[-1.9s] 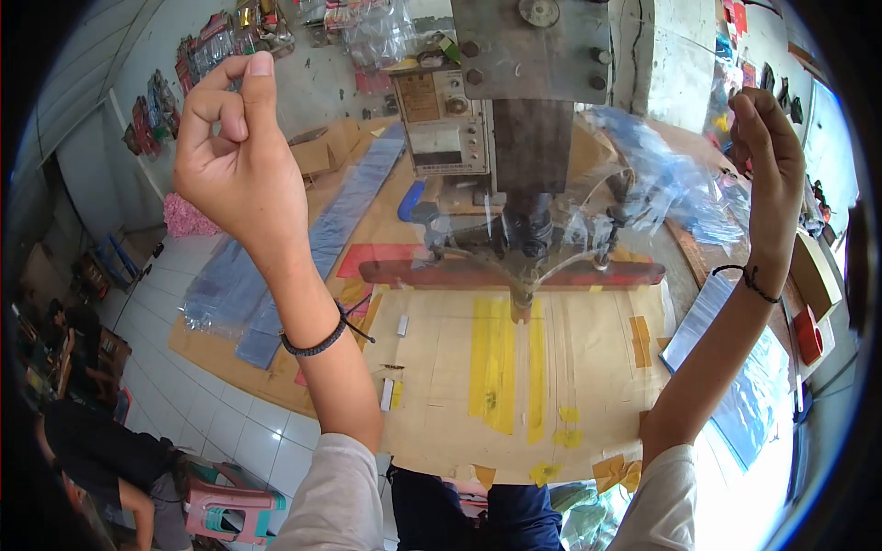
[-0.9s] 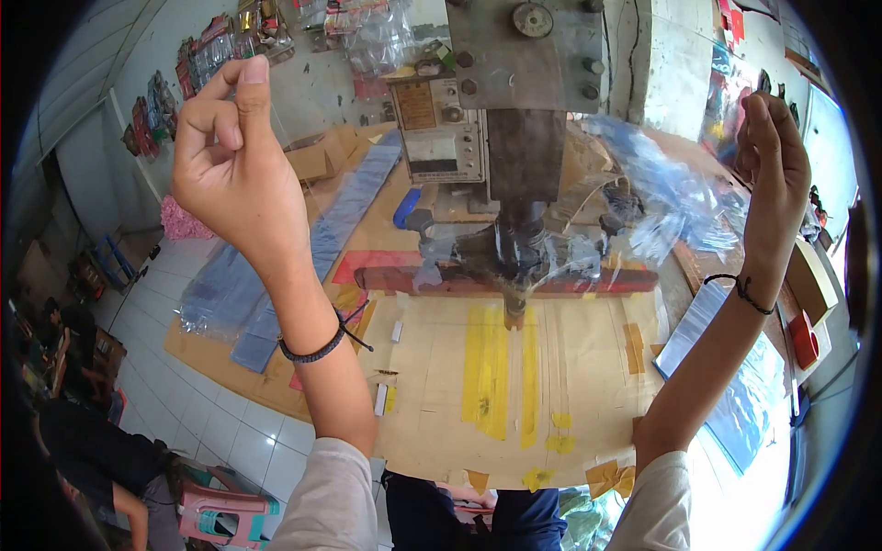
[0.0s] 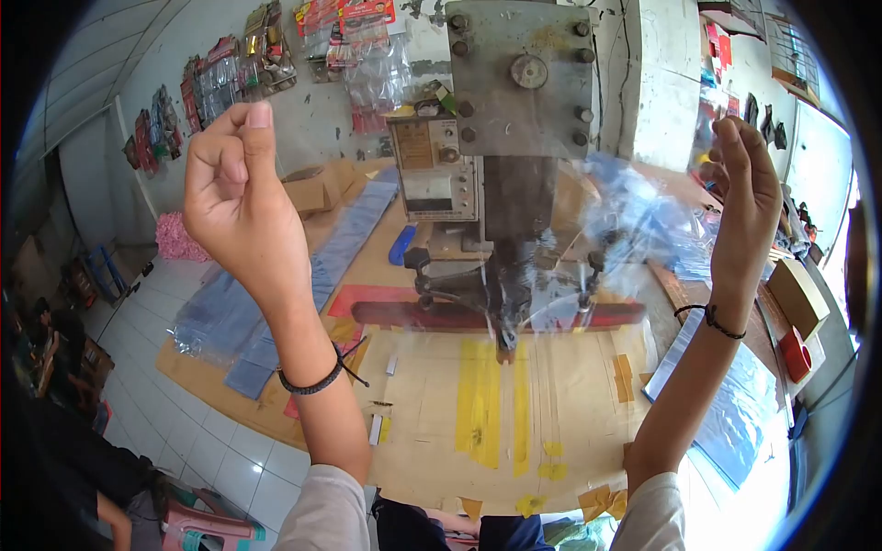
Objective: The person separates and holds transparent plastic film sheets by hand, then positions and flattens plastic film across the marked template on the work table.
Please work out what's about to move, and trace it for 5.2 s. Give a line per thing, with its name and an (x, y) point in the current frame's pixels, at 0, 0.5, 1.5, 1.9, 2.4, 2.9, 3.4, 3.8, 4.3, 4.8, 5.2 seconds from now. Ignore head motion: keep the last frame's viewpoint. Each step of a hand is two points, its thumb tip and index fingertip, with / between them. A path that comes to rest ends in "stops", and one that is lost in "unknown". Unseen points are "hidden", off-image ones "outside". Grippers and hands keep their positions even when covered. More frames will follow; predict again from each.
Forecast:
transparent plastic film sheet: (489, 241) (495, 243) (474, 252) (479, 253) (478, 254) (478, 254) (479, 256) (479, 255) (487, 254) stops
left hand: (258, 108)/(240, 169) (279, 133)/(232, 90) (196, 132)/(177, 130) (193, 134)/(182, 134) (196, 132)/(183, 137) (198, 133)/(182, 139) (192, 139)/(182, 142) unknown
right hand: (728, 122)/(712, 113) (751, 130)/(732, 123) (731, 130)/(710, 123) stops

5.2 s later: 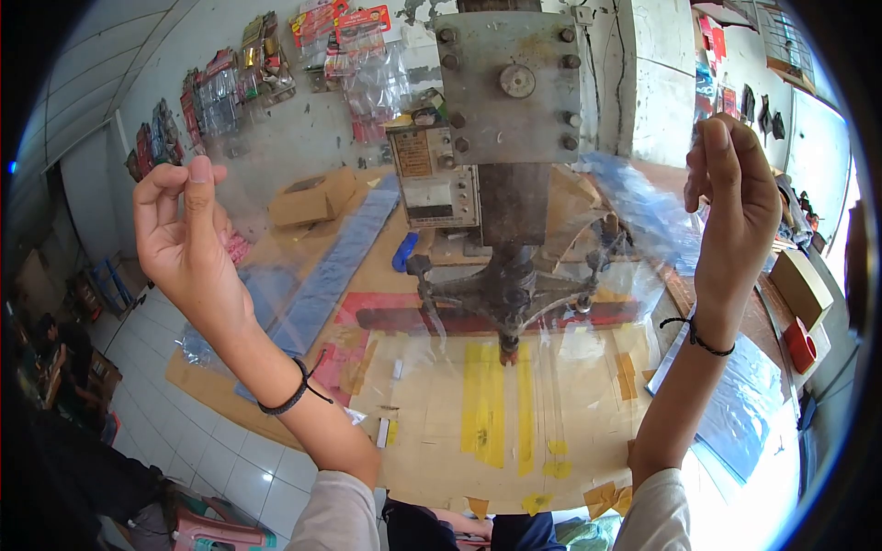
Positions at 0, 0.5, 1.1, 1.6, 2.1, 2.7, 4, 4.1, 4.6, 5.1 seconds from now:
transparent plastic film sheet: (475, 262) (478, 261) (478, 263) (465, 271) (476, 257) (473, 255) (635, 258) (637, 258) (635, 268) (626, 277)
left hand: (195, 162)/(187, 167) (195, 161)/(187, 166) (194, 162)/(188, 165) (216, 158)/(206, 166) (223, 152)/(213, 163) (244, 149)/(229, 159) (582, 362)/(587, 326) (582, 366)/(586, 339) (561, 357)/(542, 327) (531, 336)/(384, 188)
right hand: (714, 126)/(693, 121) (715, 126)/(692, 121) (713, 125)/(691, 121) (671, 122)/(654, 128) (661, 121)/(648, 128) (679, 119)/(663, 127) (675, 132)/(669, 134) stops

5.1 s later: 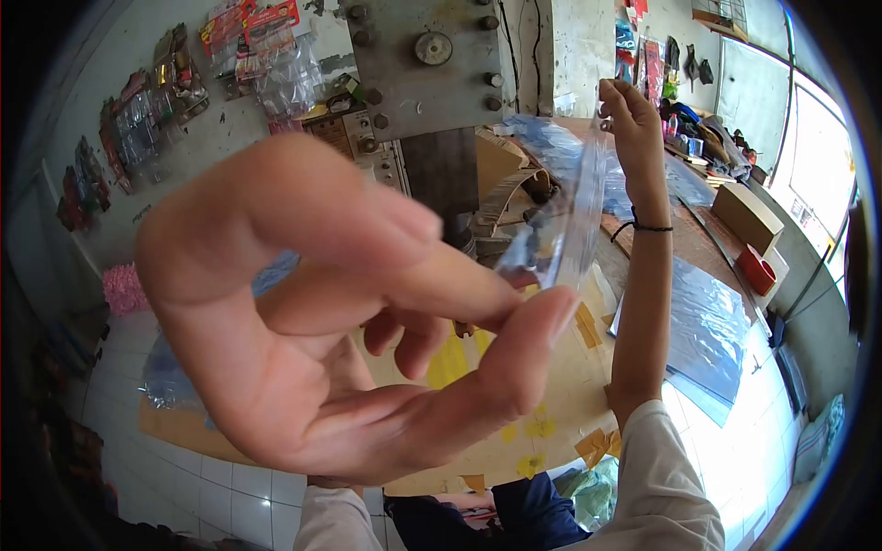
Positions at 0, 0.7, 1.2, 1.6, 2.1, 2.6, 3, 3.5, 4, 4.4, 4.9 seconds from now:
transparent plastic film sheet: (572, 227) (573, 227) (588, 224) (598, 231) (605, 238) (485, 207) (469, 205) (470, 225) (478, 269) (478, 450) (472, 456)
left hand: (491, 304)/(301, 168) (500, 332)/(240, 148) (507, 373)/(314, 319) (580, 415)/(524, 380) (586, 400)/(548, 409) (277, 147)/(195, 145) (247, 142)/(203, 144) (275, 142)/(235, 135) (137, 195)/(97, 176) (350, 357)/(337, 341) (440, 456)/(409, 412)
right hand: (600, 84)/(593, 87) (607, 83)/(597, 87) (591, 85)/(584, 88) (587, 84)/(576, 89) (582, 87)/(573, 93) (627, 76)/(610, 81) (621, 75)/(605, 88) (615, 82)/(596, 88) (712, 114)/(684, 102) (583, 313)/(578, 312) (528, 417)/(519, 380)

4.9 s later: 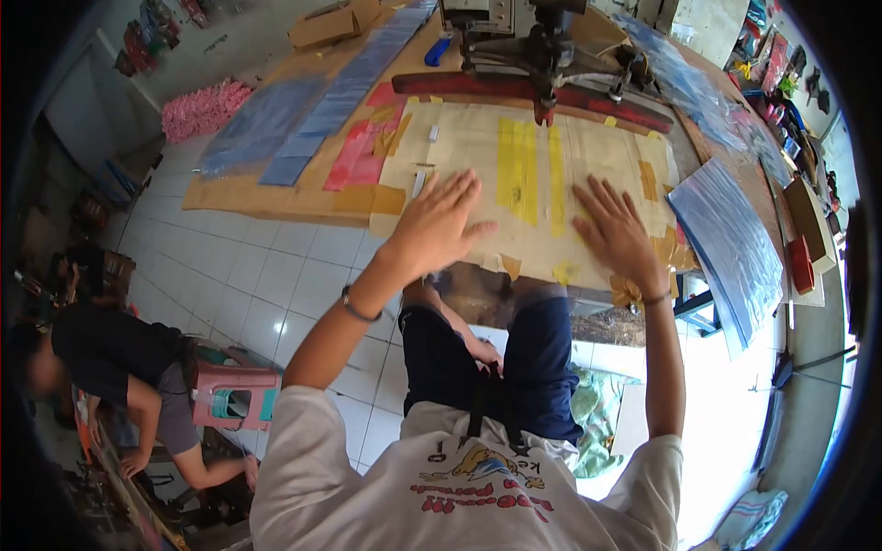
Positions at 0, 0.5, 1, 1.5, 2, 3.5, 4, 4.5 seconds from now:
transparent plastic film sheet: (517, 241) (516, 208) (520, 189) (530, 192) (528, 191) (529, 190) stops
left hand: (489, 225)/(473, 177) (487, 170)/(461, 136) (481, 154)/(461, 127) (476, 150)/(459, 125) (441, 132)/(444, 114) (427, 144)/(431, 138) stops
right hand: (580, 222)/(581, 187) (563, 164)/(560, 140) (564, 150)/(557, 135) (583, 160)/(583, 143) (579, 158)/(578, 142) (627, 189)/(623, 182) stops

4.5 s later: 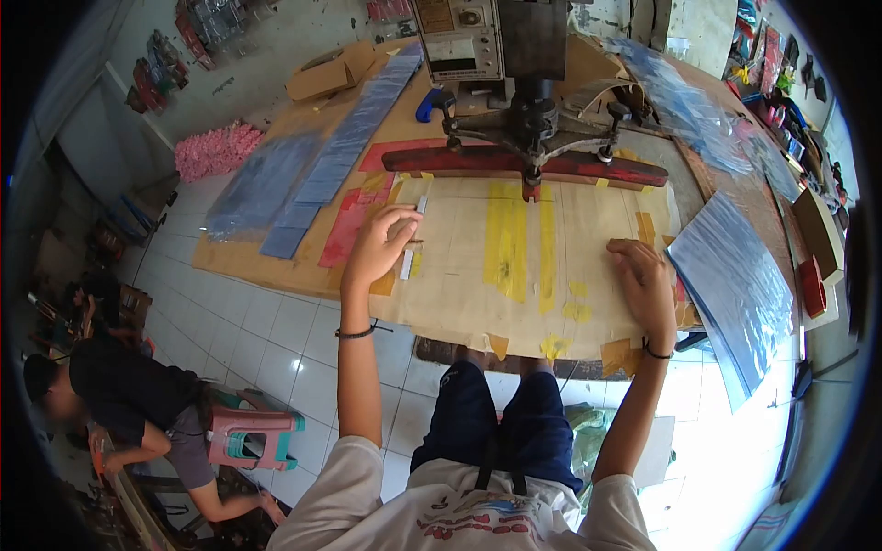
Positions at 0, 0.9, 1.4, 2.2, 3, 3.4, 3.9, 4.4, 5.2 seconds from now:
transparent plastic film sheet: (521, 262) (515, 261) (516, 270) (526, 273) (526, 277) (524, 293) (527, 296) (528, 303) (526, 282)
left hand: (414, 223)/(416, 216) (412, 226)/(415, 219) (412, 227)/(415, 220) (495, 255)/(478, 208) (473, 242)/(487, 233) (470, 257)/(486, 241) (447, 261)/(468, 232) (453, 282)/(455, 247) (498, 275)/(482, 240)
right hand: (621, 257)/(618, 250) (621, 256)/(618, 250) (537, 262)/(541, 229) (604, 246)/(611, 210) (608, 248)/(622, 229) (604, 232)/(600, 231) (612, 247)/(609, 244) (702, 297)/(629, 247) (568, 278)/(570, 241)

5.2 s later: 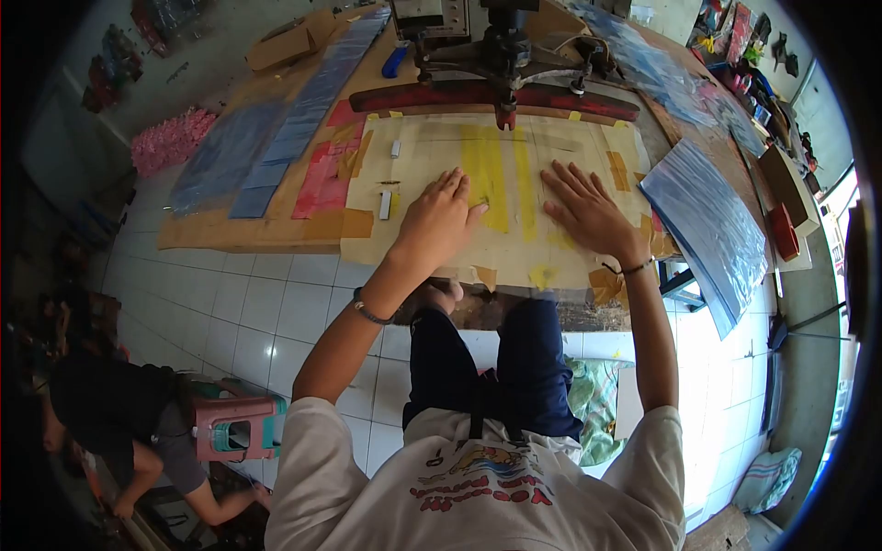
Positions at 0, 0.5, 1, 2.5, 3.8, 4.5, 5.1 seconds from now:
left hand: (479, 208)/(460, 176) (474, 180)/(451, 158) (464, 183)/(437, 158) (450, 190)/(428, 165) (449, 188)/(435, 159) stops
right hand: (549, 207)/(547, 173) (534, 171)/(532, 147) (547, 166)/(544, 146) (558, 177)/(554, 162) stops

